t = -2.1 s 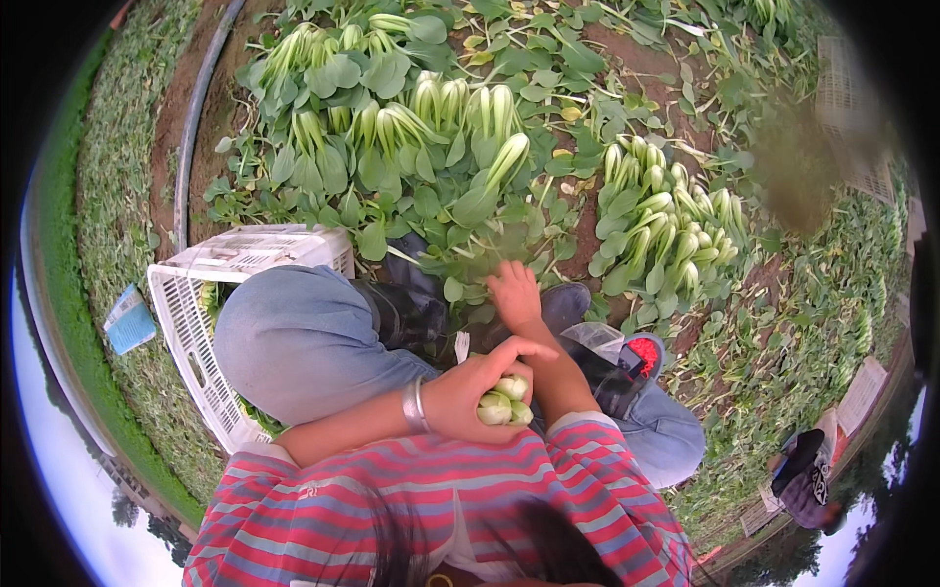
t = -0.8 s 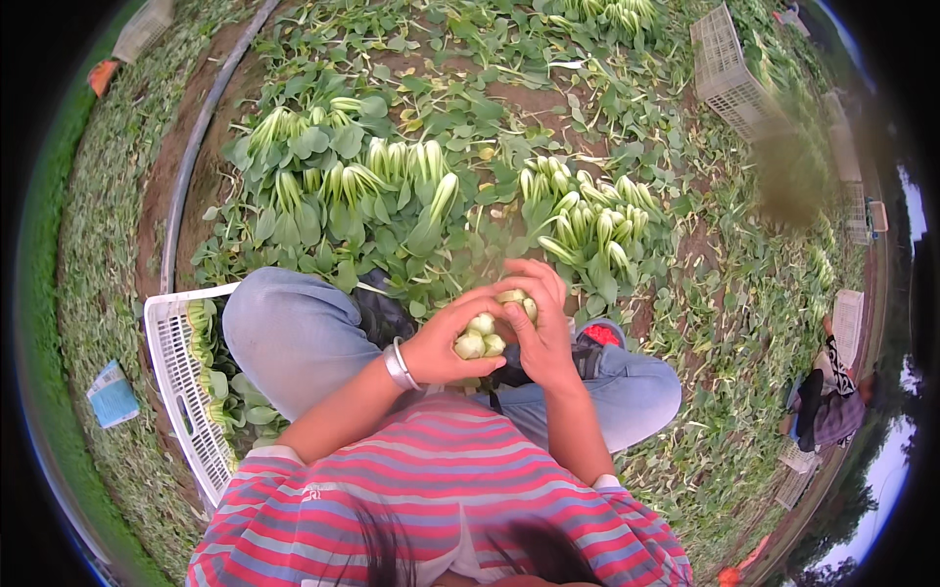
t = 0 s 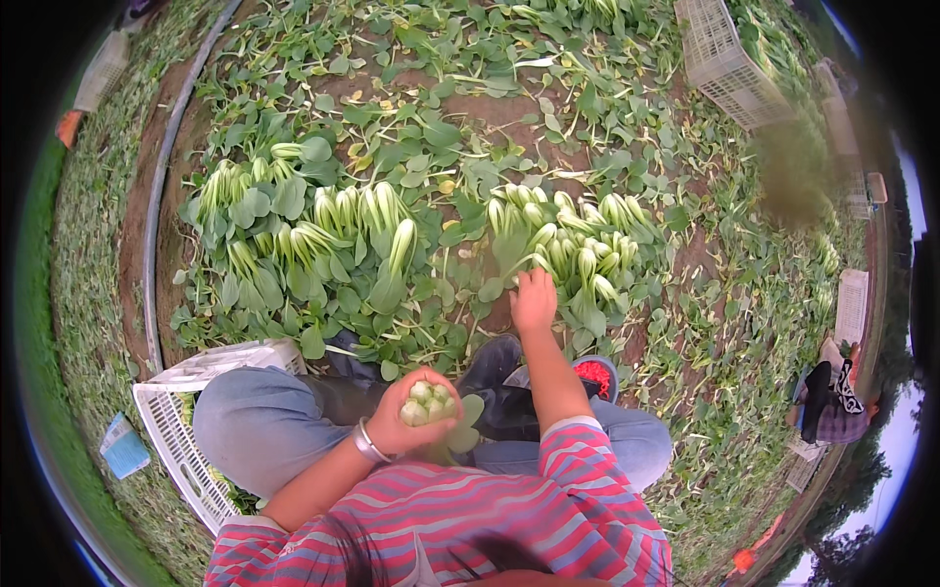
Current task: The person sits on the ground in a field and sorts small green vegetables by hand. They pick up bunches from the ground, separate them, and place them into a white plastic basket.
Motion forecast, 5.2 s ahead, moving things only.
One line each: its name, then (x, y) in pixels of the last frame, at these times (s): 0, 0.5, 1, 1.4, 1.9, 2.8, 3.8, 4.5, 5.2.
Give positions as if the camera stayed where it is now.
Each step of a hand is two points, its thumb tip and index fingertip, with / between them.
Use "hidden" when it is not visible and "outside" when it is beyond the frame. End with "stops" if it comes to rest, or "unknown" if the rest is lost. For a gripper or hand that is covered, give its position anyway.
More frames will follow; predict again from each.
bunch of bok choy: (427, 405) (440, 388) (418, 443) (398, 476) (394, 479) (432, 394) (408, 470) (380, 430) (422, 379)
left hand: (453, 424)/(449, 392) (458, 407)/(461, 369) (444, 466)/(453, 423) (424, 496)/(422, 458) (427, 496)/(410, 431) (449, 422)/(459, 372) (428, 498)/(439, 445) (413, 468)/(392, 385) (441, 414)/(440, 344)
right hand: (515, 291)/(520, 278) (534, 259)/(542, 246) (463, 404)/(457, 385) (421, 456)/(418, 414) (430, 468)/(434, 432) (537, 254)/(548, 247) (439, 441)/(433, 406) (417, 457)/(412, 402) (594, 278)/(613, 283)

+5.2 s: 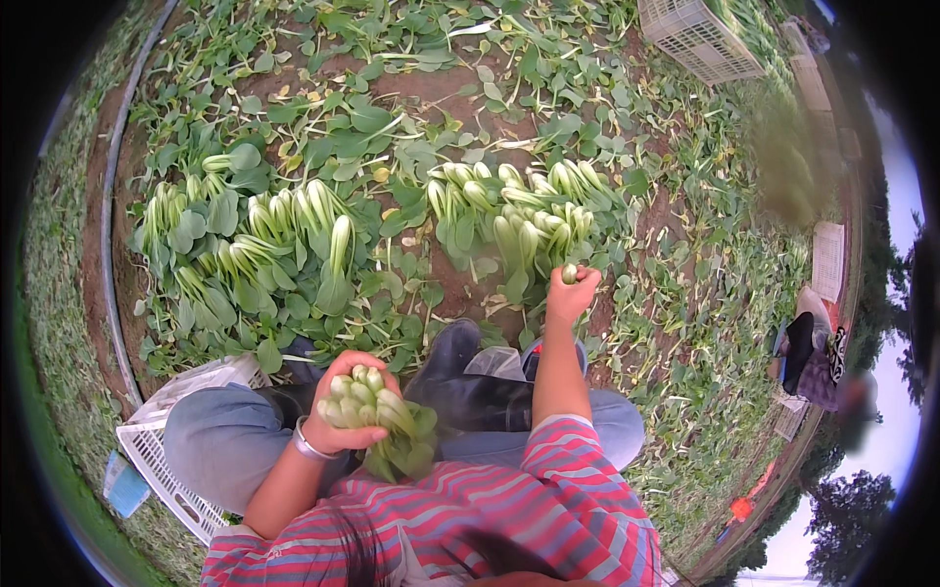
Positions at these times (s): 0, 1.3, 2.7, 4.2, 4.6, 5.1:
bunch of bok choy: (363, 404) (314, 561) (221, 562) (189, 519) (189, 554) (207, 563)
left hand: (385, 438)/(378, 364) (354, 568)/(307, 550) (243, 556)/(181, 556) (216, 519)/(154, 497) (254, 580)/(153, 527) (240, 573)/(166, 541)
right hand: (554, 263)/(576, 268) (353, 569)/(359, 553) (247, 571)/(203, 546) (471, 208)/(482, 190) (255, 567)/(249, 535) (241, 581)/(235, 547)

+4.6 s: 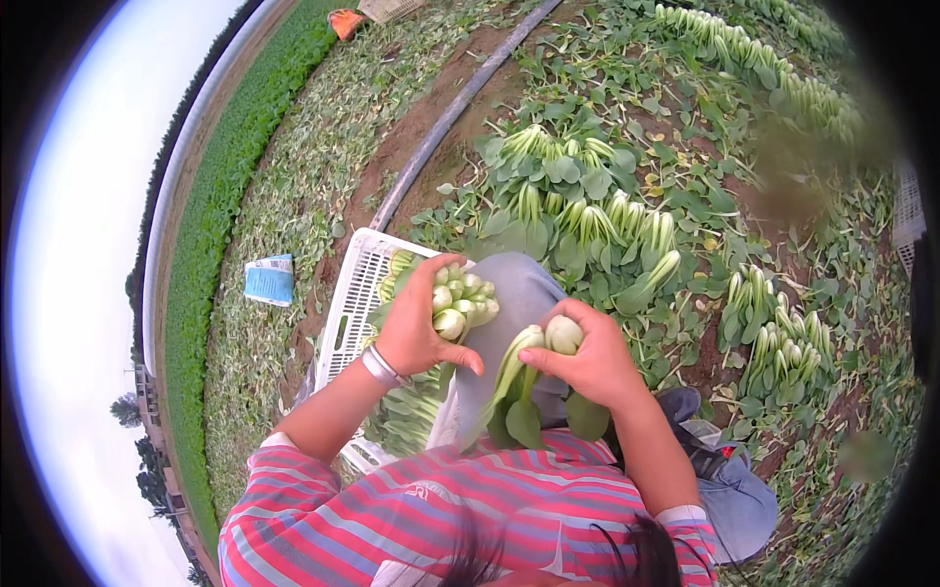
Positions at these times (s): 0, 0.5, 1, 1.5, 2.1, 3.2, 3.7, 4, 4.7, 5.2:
bunch of bok choy: (460, 301) (461, 323) (472, 318) (464, 329) (487, 352) (531, 312) (543, 315) (553, 315) (603, 369) (597, 368)
red rubber band: hidden hidden hidden hidden hidden (738, 463) (737, 457) (744, 459) (656, 294) (639, 324)
left hand: (486, 371)/(455, 256) (473, 360)/(457, 272) (468, 362)/(480, 269) (453, 375)/(496, 280) (505, 364)/(504, 291) (534, 341)/(535, 249) (544, 341)/(550, 253) (553, 343)/(561, 252) (602, 395)/(647, 300) (585, 393)/(626, 285)
right hand: (533, 352)/(553, 331) (497, 352)/(523, 331) (498, 364)/(515, 338) (475, 369)/(500, 349) (486, 370)/(505, 313) (746, 465)/(750, 464) (736, 456)/(740, 456) (741, 457)/(743, 461) (660, 317)/(658, 296) (671, 318)/(659, 326)

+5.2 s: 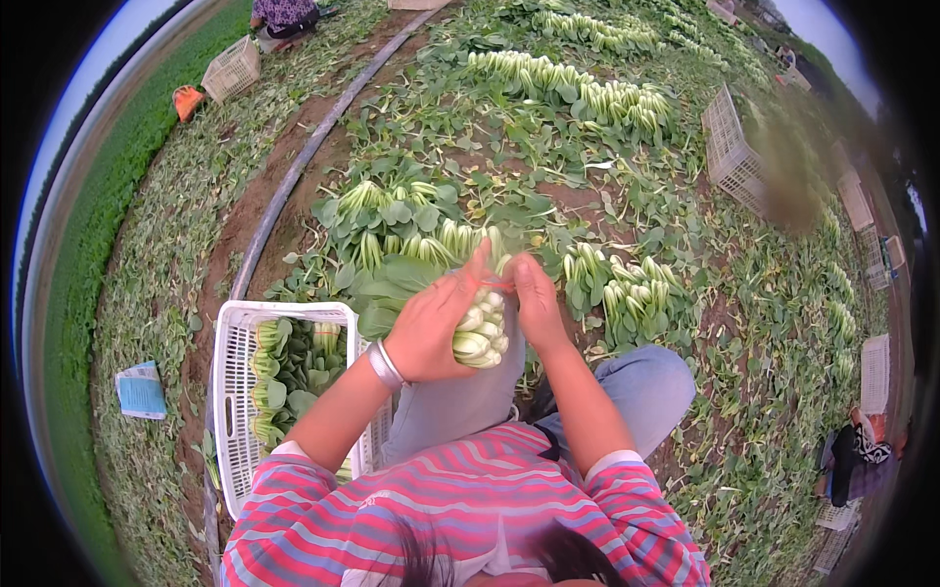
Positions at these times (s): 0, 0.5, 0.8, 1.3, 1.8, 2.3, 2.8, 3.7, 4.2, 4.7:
bunch of bok choy: (479, 327) (480, 323) (465, 344) (442, 364) (428, 364) (264, 477) (354, 404) hidden hidden hidden
red rubber band: (498, 285) (472, 352) (455, 351) (424, 380) (419, 365) (270, 491) hidden hidden hidden hidden
left hand: (477, 360)/(479, 249) (485, 345)/(466, 240) (493, 379)/(465, 260) (431, 322)/(453, 287) (443, 388)/(435, 311) (289, 484)/(246, 460) (347, 414)/(361, 378) (313, 301)/(365, 227) unknown
right hand: (521, 272)/(513, 287) (472, 385)/(481, 376) (494, 360)/(502, 357) (453, 311)/(450, 296) (467, 325)/(463, 320) (528, 365)/(524, 362) (538, 375)/(537, 369) unknown

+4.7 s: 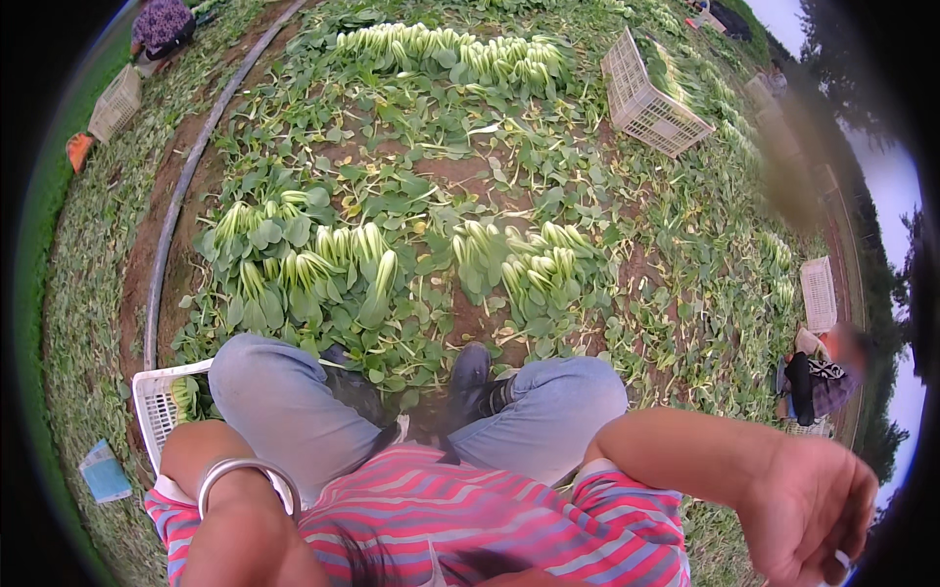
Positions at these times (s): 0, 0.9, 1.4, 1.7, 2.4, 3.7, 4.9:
bunch of bok choy: hidden (581, 252) (574, 257) (513, 280) (401, 306) (404, 309) (363, 311)

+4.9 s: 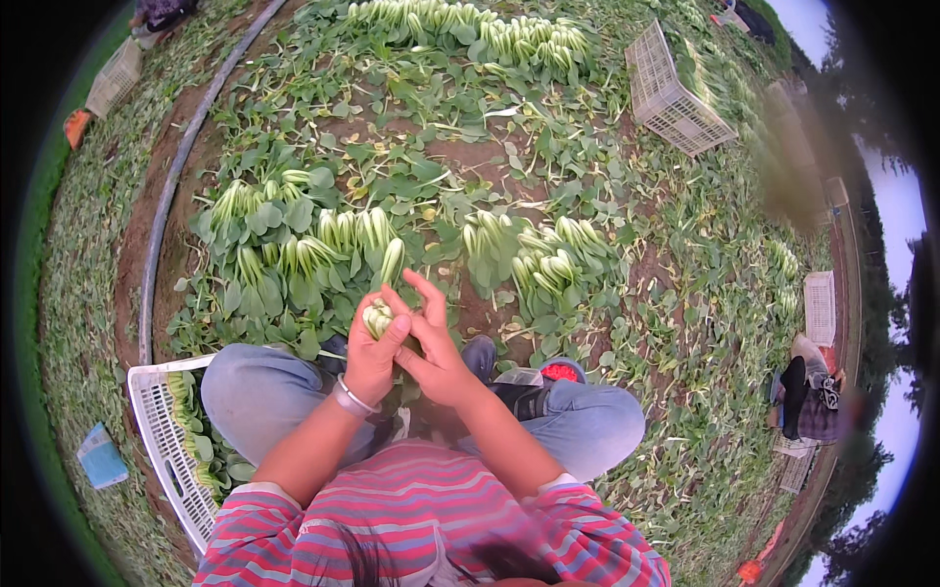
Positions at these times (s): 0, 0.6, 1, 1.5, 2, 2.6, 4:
bunch of bok choy: (378, 318) (398, 282) (415, 305) (416, 360) (421, 388) (441, 326) (405, 321)
left hand: (406, 318)/(396, 295) (427, 297)/(415, 274) (436, 323)/(441, 295) (441, 386)/(444, 348) (445, 412)/(435, 301) (453, 353)/(462, 326) (436, 353)/(434, 297)
right hand: (400, 337)/(394, 292) (555, 277)/(564, 274) (560, 267)/(567, 256) (449, 342)/(449, 311) (436, 416)/(435, 345) (554, 262)/(559, 257) (452, 313)/(456, 282)

